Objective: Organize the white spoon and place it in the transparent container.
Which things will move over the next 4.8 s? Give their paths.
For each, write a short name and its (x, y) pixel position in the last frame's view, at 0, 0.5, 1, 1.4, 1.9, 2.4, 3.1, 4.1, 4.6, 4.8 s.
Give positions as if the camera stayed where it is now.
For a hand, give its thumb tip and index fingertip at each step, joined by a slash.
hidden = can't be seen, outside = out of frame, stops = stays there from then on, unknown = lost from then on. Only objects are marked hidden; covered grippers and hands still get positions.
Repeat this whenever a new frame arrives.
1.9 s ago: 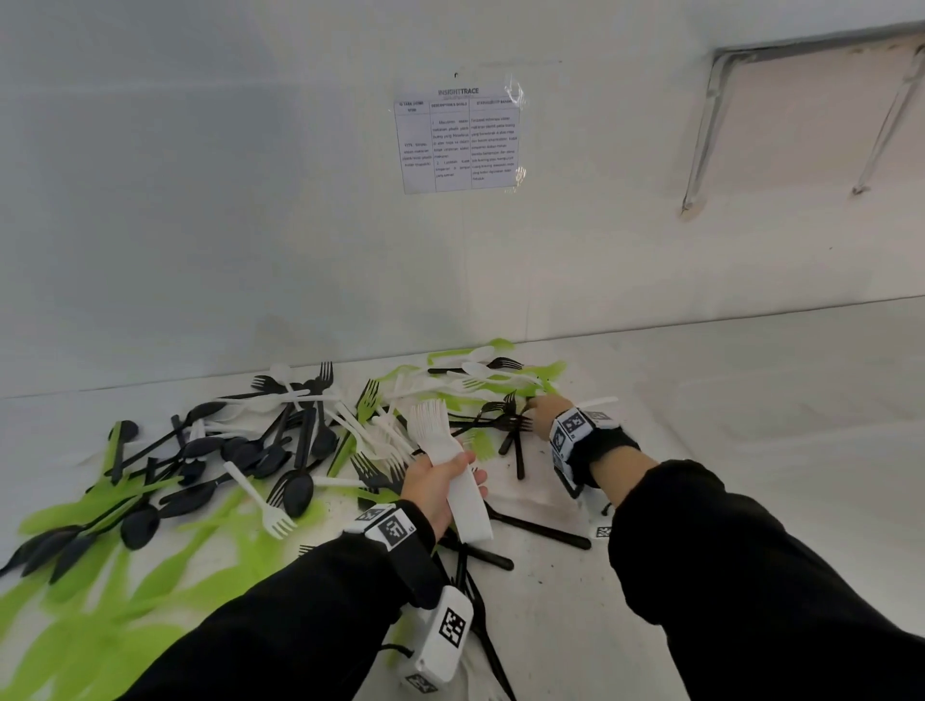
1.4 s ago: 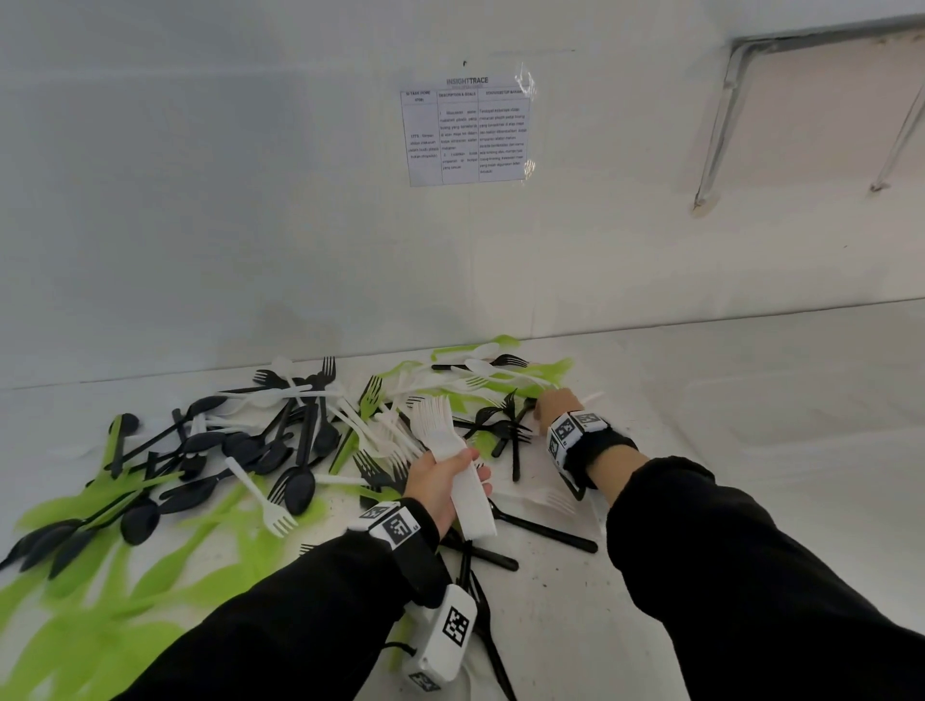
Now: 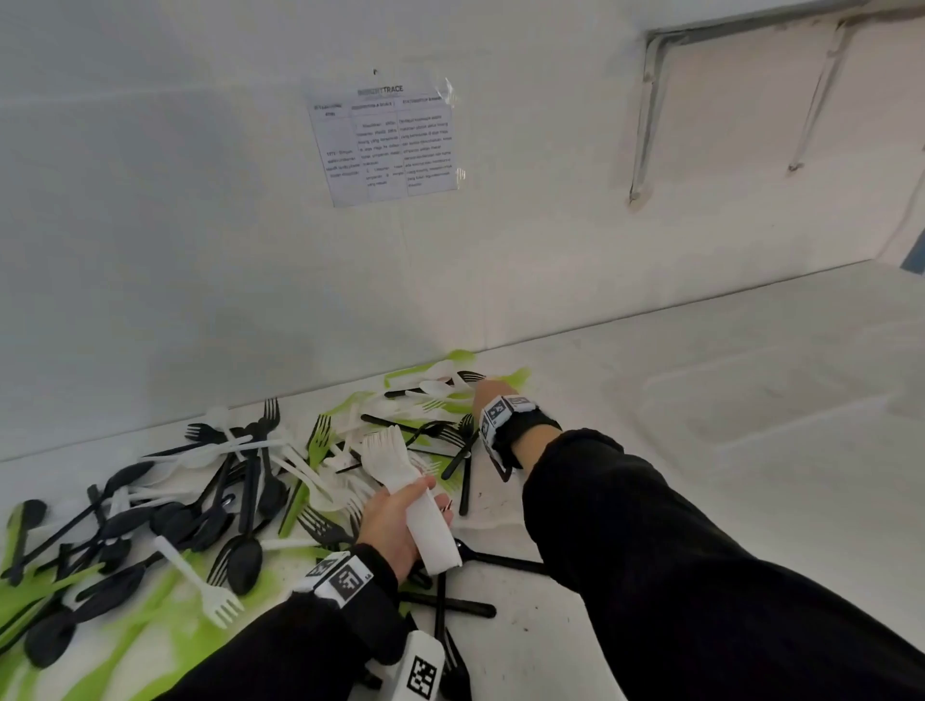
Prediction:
thick stack of white spoons: (412, 500) (414, 495) (401, 486) (403, 480) (400, 483) (383, 491) (365, 493) (313, 520) (278, 557) (271, 553)
few white plastic spoons: (462, 384) (457, 383) (455, 347) (412, 365) (406, 359) (405, 343) (377, 399) (321, 387) (313, 442) (295, 488)
left hand: (434, 482)/(434, 479) (433, 479)/(434, 473) (420, 468)/(417, 460) (420, 460)/(417, 453) (416, 462)/(415, 456) (400, 470)/(397, 463) (382, 472)/(378, 463) (322, 494)/(329, 490) (302, 530)/(301, 526) (286, 530)/(288, 512)
right hand: (479, 418)/(476, 395) (467, 395)/(479, 408) (459, 366)/(464, 378) (416, 364)/(419, 374) (419, 369)/(424, 371) (412, 359)/(419, 355) (386, 420)/(390, 401) (306, 419)/(331, 420) (297, 472)/(306, 466) (287, 514)/(276, 509)

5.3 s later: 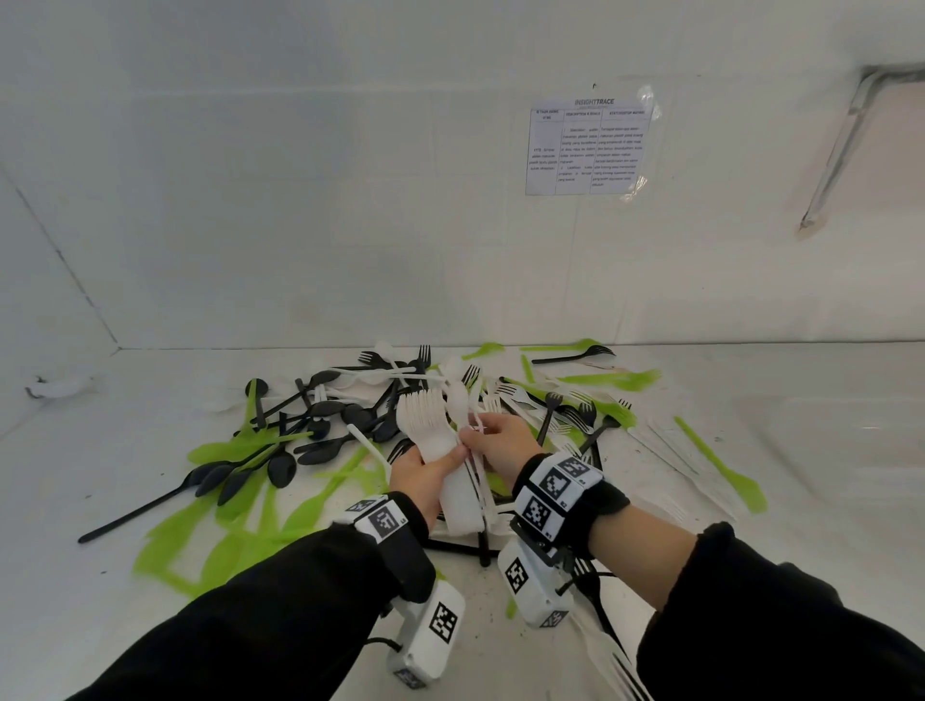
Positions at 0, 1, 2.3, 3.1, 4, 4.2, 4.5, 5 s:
thick stack of white spoons: (445, 460) (426, 461) (388, 444) (371, 435) (371, 436) (371, 434) (371, 436) (353, 423)
few white plastic spoons: hidden hidden (385, 363) (379, 355) (378, 310) (377, 333) (384, 341) (375, 377)
left hand: (463, 450)/(456, 438) (444, 456)/(449, 437) (415, 436)/(405, 429) (397, 425)/(387, 419) (396, 423)/(386, 418) (396, 423)/(387, 417) (396, 427)/(387, 420) (366, 411)/(361, 403)
right hand: (457, 434)/(452, 436) (444, 437)/(433, 430) (391, 364)/(404, 370) (369, 376)/(374, 368) (379, 320)/(382, 333) (376, 352)/(391, 355) (382, 361)/(396, 355) (369, 399)/(371, 411)

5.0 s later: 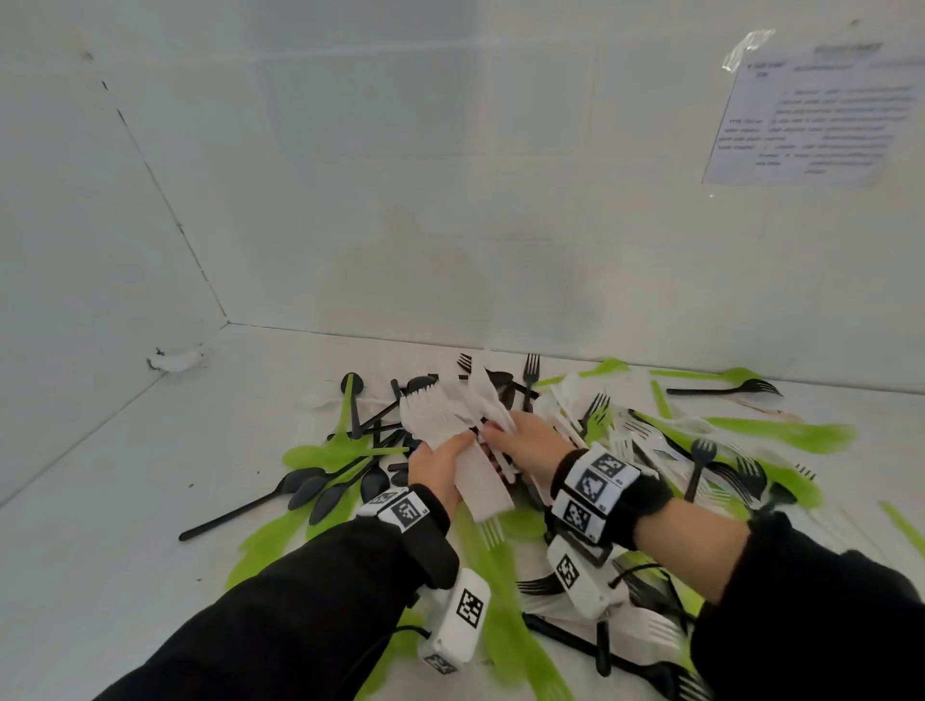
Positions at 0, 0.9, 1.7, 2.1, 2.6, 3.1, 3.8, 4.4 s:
thick stack of white spoons: (457, 451) (479, 479) (478, 488) (481, 490) (488, 491) (496, 484) (902, 513) outside
few white plastic spoons: (490, 406) (514, 434) hidden hidden hidden hidden hidden hidden
left hand: (473, 440)/(466, 427) (504, 479)/(496, 453) (497, 478)/(488, 463) (504, 481)/(495, 462) (508, 484)/(497, 465) (512, 476)/(515, 471) outside outside
right hand: (479, 430)/(481, 446) (503, 456)/(497, 449) (501, 467)/(497, 454) (505, 469)/(500, 457) (515, 474)/(510, 453) (485, 519)/(496, 481) (902, 545)/(905, 506) outside

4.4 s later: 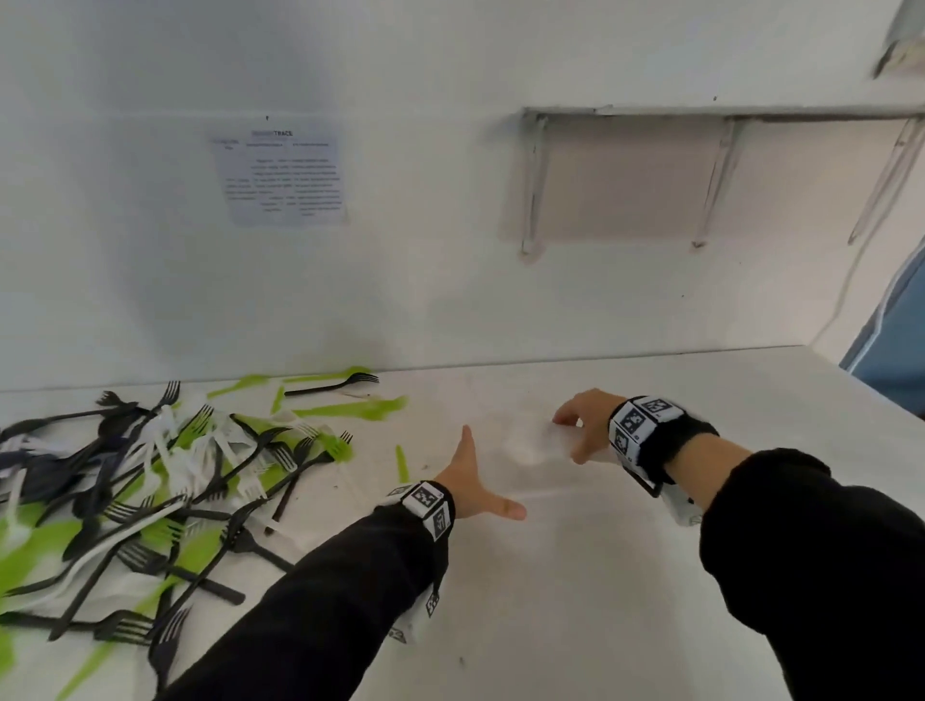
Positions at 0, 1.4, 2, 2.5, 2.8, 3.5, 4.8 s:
thick stack of white spoons: (561, 442) (521, 467) hidden hidden hidden hidden hidden
white plastic spoon: hidden hidden hidden hidden (127, 485) (131, 475) (123, 370)
small bunch of white spoons: hidden hidden hidden hidden hidden (187, 386) (179, 352)
left hand: (525, 508)/(460, 428) (522, 514)/(461, 423) (332, 468)/(337, 454) (80, 490)/(104, 482) (95, 478)/(115, 474) (110, 444)/(124, 441) (121, 387)/(138, 382)
right hand: (575, 457)/(558, 425) (520, 466)/(514, 441) (316, 429)/(316, 438) (162, 443)/(173, 440) (151, 471)/(171, 444) (197, 399)/(191, 398) (179, 362)/(192, 368)

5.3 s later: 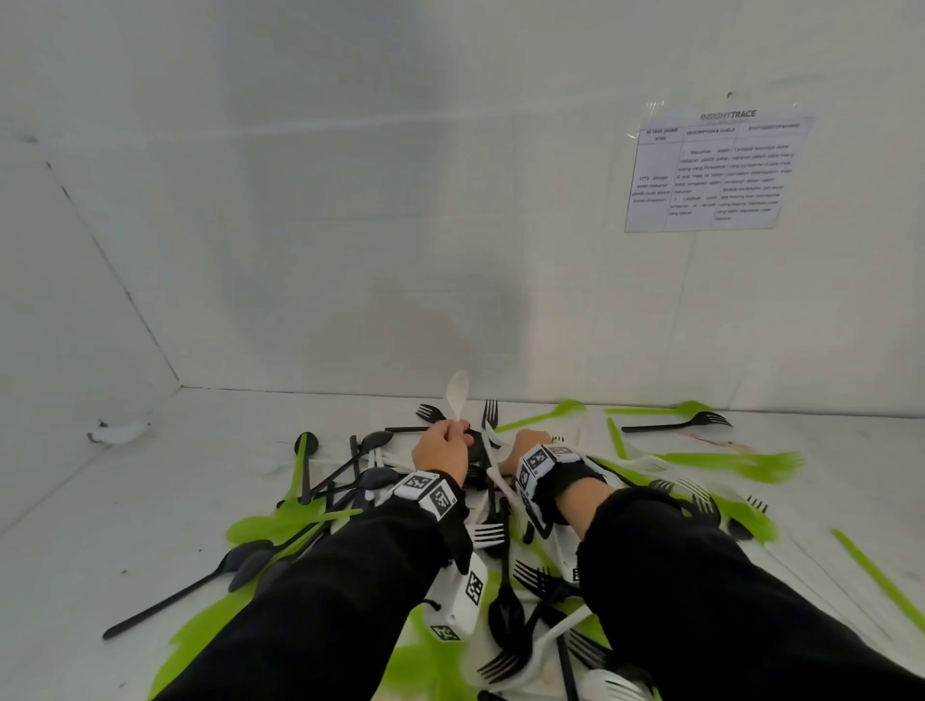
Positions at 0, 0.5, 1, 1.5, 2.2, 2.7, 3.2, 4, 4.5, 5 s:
white plastic spoon: (457, 409) (446, 417) (470, 427) (482, 435) (491, 467) (487, 504) (503, 513) (491, 508) (518, 582) (506, 579)
small bunch of white spoons: (568, 375) (583, 371) (598, 367) (548, 494) (609, 487) (588, 556) (640, 485) (627, 530) (551, 466) (532, 478)
left hand: (455, 418)/(472, 424) (439, 432)/(455, 430) (464, 434)/(477, 434) (479, 443)/(488, 445) (485, 478)/(499, 476) (482, 519)/(496, 515) (501, 526)/(511, 527) (487, 522)/(501, 524) (514, 551)/(534, 569) (505, 543)/(533, 563)
right hand: (500, 455)/(507, 470) (497, 444)/(507, 457) (600, 380)/(609, 375) (564, 540)/(561, 510) (617, 532)/(619, 509) (610, 612)/(613, 590) (657, 514)/(658, 508) (643, 555)/(650, 541) (567, 507)/(560, 483) (510, 523)/(528, 503)

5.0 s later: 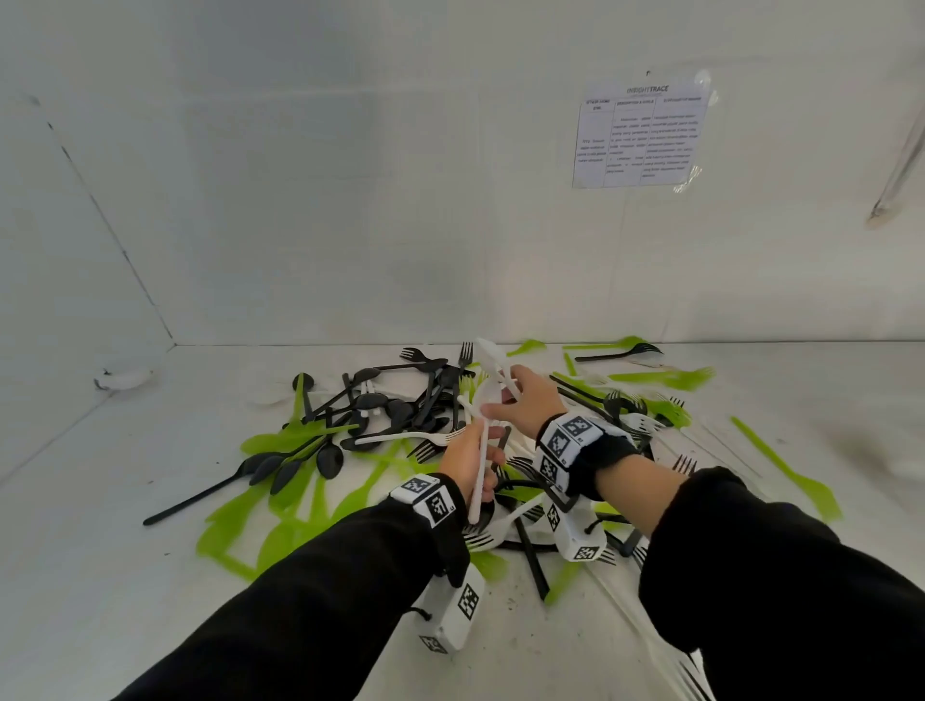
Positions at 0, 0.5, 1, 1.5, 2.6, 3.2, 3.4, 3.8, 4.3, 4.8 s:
white plastic spoon: (481, 451) (488, 414) (527, 403) (518, 421) (389, 402) (338, 413) (338, 419) (317, 433) stops
small bunch of white spoons: (500, 373) (512, 407) (545, 395) (541, 413) (408, 391) (355, 400) (345, 405) hidden hidden hidden
left hand: (480, 425)/(502, 437) (494, 416)/(511, 421) (529, 422)/(542, 422) (539, 425)/(548, 433) (398, 411)/(412, 412) (347, 426)/(362, 424) (344, 427)/(359, 420) (319, 423)/(344, 417) (312, 413)/(318, 419) (317, 411)/(322, 416)
right hand: (483, 408)/(497, 393) (507, 418)/(497, 420) (545, 416)/(535, 399) (550, 433)/(539, 406) (407, 412)/(414, 400) (365, 410)/(363, 403) (355, 412)/(353, 405) (324, 429)/(319, 426) (364, 377)/(372, 384) (351, 389)/(366, 386)

